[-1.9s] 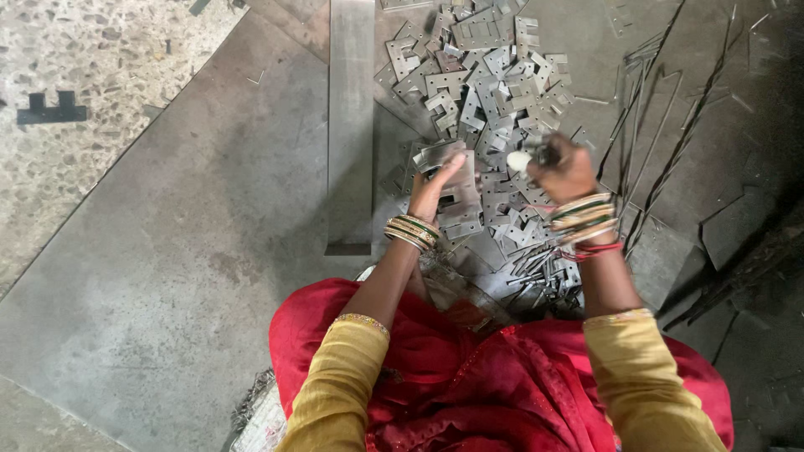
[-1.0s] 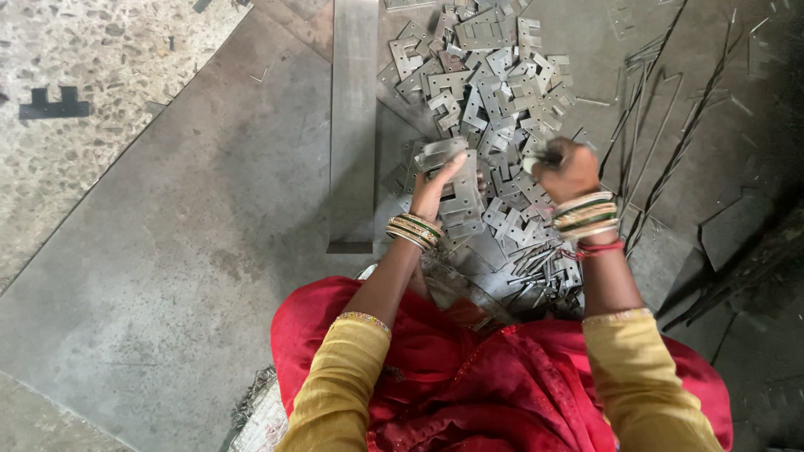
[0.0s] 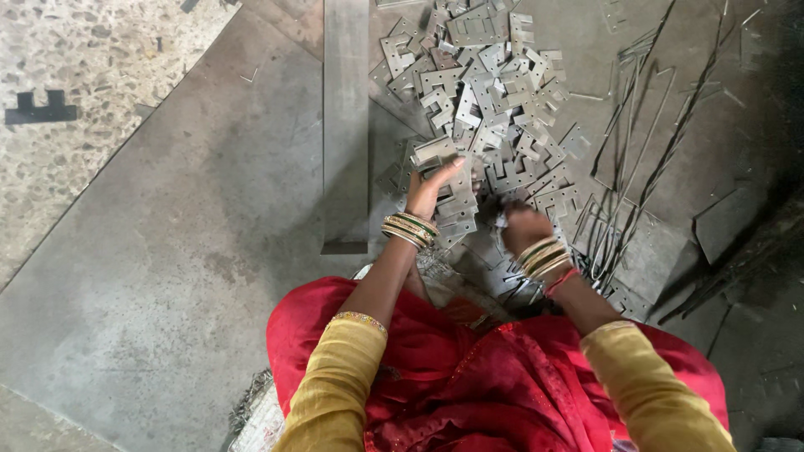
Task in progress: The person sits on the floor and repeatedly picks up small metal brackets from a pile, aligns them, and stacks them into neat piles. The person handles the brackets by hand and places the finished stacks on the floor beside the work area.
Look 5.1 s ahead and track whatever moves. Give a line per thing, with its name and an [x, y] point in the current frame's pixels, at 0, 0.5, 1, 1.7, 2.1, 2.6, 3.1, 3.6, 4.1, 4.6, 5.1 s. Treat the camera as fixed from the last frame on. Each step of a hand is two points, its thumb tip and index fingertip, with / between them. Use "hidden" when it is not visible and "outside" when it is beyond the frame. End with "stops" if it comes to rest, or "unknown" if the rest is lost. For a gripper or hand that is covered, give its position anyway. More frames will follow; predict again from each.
E-shaped metal plate: hidden hidden hidden [474, 170] [492, 164] [502, 160] hidden hidden hidden hidden hidden
left hand: [453, 164]/[452, 158] [451, 162]/[454, 155] [458, 171]/[455, 161] [451, 158]/[450, 152] [434, 149]/[441, 154] [447, 156]/[441, 158] [452, 165]/[458, 157] [459, 170]/[454, 154] [461, 168]/[447, 159] [453, 167]/[451, 159] [455, 161]/[458, 154]
right hand: [504, 230]/[512, 211] [533, 187]/[531, 175] [507, 200]/[509, 168] [485, 180]/[483, 165] [506, 179]/[501, 159] [523, 172]/[522, 159] [568, 165]/[568, 141] [587, 197]/[584, 195] [550, 209]/[547, 193] [549, 236]/[540, 216] [522, 184]/[526, 170]

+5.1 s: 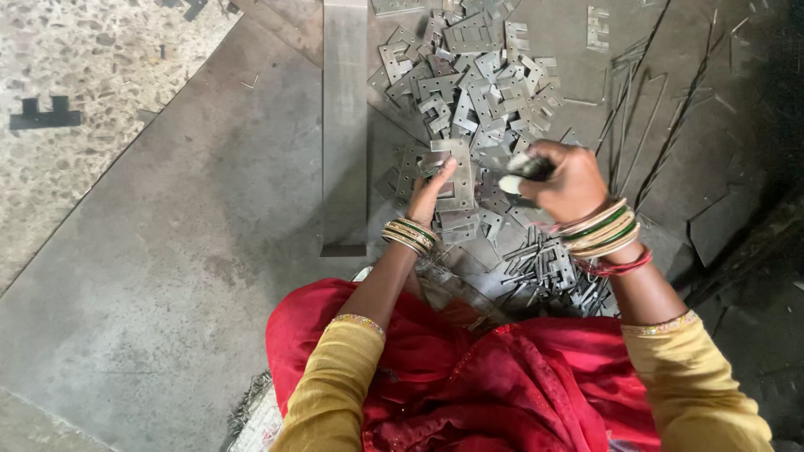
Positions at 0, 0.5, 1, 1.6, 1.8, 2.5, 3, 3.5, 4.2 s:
left hand: [452, 163]/[455, 156] [442, 157]/[444, 159] [438, 161]/[446, 163] [449, 162]/[455, 158] [450, 167]/[473, 177] [451, 168]/[460, 165] [450, 173]/[455, 169] [445, 165]/[440, 164] [443, 167]/[448, 166]
right hand: [518, 185]/[522, 171] [497, 155]/[496, 131] [548, 213]/[531, 189] [545, 177]/[546, 165] [566, 182]/[549, 170] [530, 179]/[533, 170] [524, 119]/[537, 103] [531, 170]/[545, 158] [496, 150]/[502, 140]

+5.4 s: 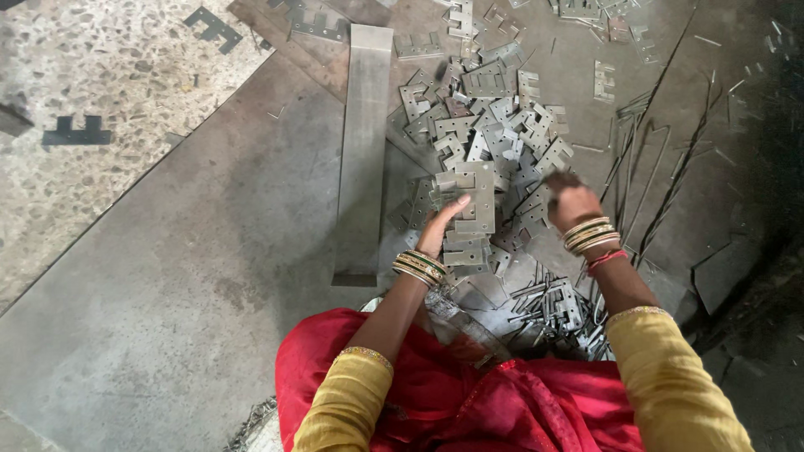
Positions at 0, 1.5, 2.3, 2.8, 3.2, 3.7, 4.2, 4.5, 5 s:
shiny E-shaped metal plate: hidden hidden hidden hidden hidden [563, 226] [548, 204] [575, 279] [581, 279]
E-shaped metal plate: hidden hidden [559, 225] [570, 211] [482, 199] hidden hidden hidden hidden
right hand: [558, 202]/[544, 179] [517, 217]/[517, 215] [570, 222]/[573, 203] [581, 212]/[582, 201] [566, 194]/[566, 174] [565, 222]/[573, 212] [567, 215]/[561, 205] [596, 268]/[595, 252] [520, 209]/[542, 213]

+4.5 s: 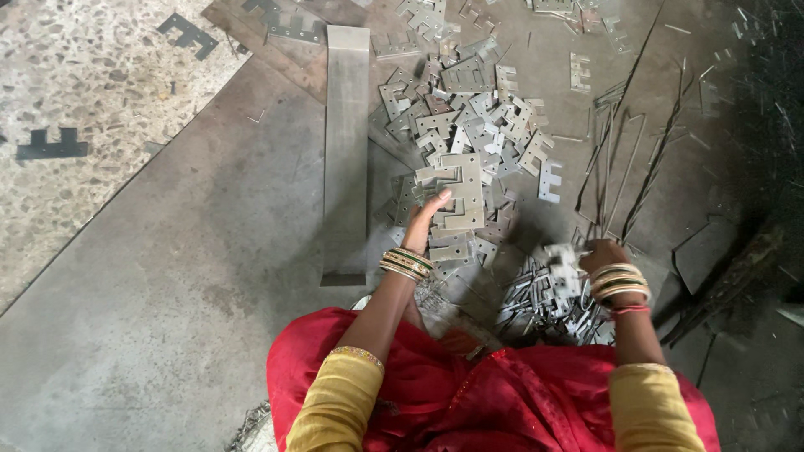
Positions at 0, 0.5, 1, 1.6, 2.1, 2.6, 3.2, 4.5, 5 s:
thick stack of E-shaped metal plates: [454, 206] [448, 206] [450, 207] [448, 203] [416, 180] [351, 208] [361, 236] [347, 243] [340, 246]
left hand: [442, 196]/[448, 195] [439, 195]/[450, 196] [440, 194]/[450, 193] [438, 194]/[450, 194] [406, 166]/[418, 163] [356, 207]/[350, 188] [353, 255]/[364, 199] [301, 201]/[336, 202] [307, 212]/[326, 199]
right hand: [583, 258]/[581, 243] [505, 204]/[526, 207] [523, 212]/[530, 200] [501, 223]/[496, 208] [455, 177]/[445, 163] [371, 233]/[368, 212] [375, 257]/[389, 241] [357, 267]/[371, 203] [353, 270]/[362, 213]

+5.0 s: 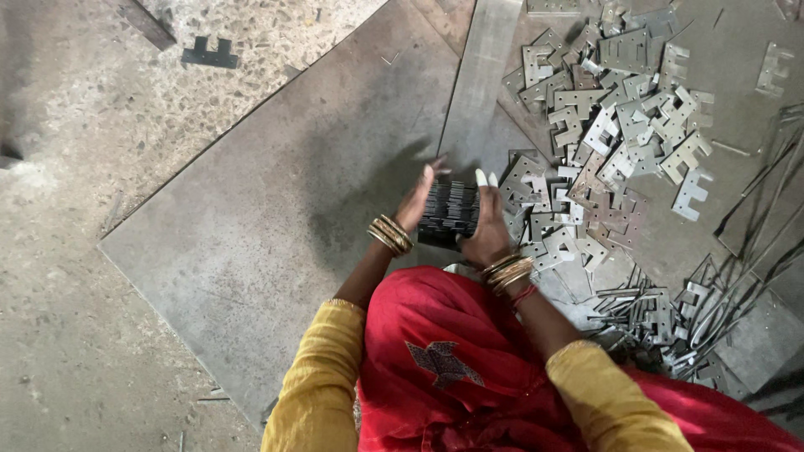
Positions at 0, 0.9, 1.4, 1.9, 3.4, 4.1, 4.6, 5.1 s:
thick stack of E-shaped metal plates: [450, 208] [458, 193] [457, 195] [456, 199] [448, 195] [500, 3] [508, 7] [508, 7]
left hand: [429, 166]/[447, 157] [431, 159]/[445, 142] [430, 158]/[446, 147] [433, 159]/[451, 151] [444, 248]/[452, 237] [439, 251]/[443, 239] [443, 246]/[450, 231] [451, 234]/[453, 223]
right hand: [456, 235]/[482, 180] [436, 230]/[495, 169] [444, 228]/[491, 174] [450, 226]/[490, 167] [458, 225]/[465, 171] [501, 38]/outside [523, 72]/[535, 29] [553, 132]/[566, 94]

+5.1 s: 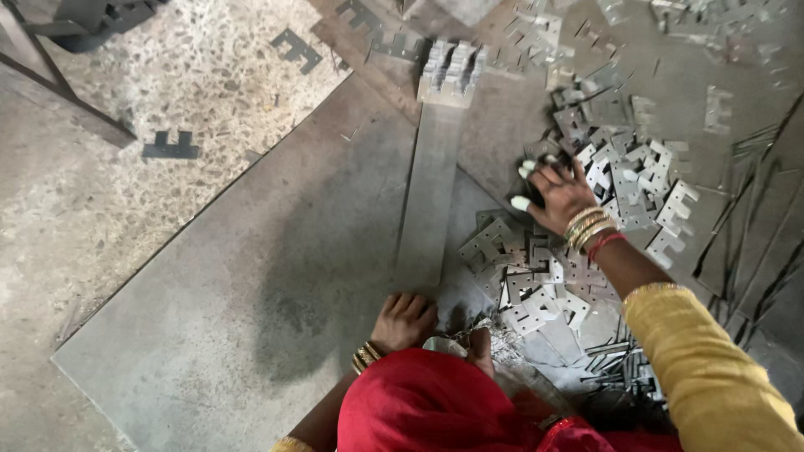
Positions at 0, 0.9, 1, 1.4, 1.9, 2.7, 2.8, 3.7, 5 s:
small bunch of E-shaped metal plates: hidden hidden hidden hidden hidden hidden [508, 272] [494, 253] [523, 258]
left hand: [433, 316]/[433, 305] [439, 334]/[431, 333] [441, 334]/[430, 335] [433, 340]/[425, 335] [443, 321]/[430, 319] [425, 327]/[428, 283] [455, 309]/[444, 264] [494, 225]/[500, 230] [524, 244]/[522, 238]
right hand: [521, 206]/[528, 170] [451, 236]/[464, 225] [452, 239]/[463, 229] [451, 242]/[461, 236] [525, 242]/[525, 232] [534, 277]/[513, 258] [530, 276]/[502, 261] [532, 368]/[518, 328] [568, 339]/[556, 302]

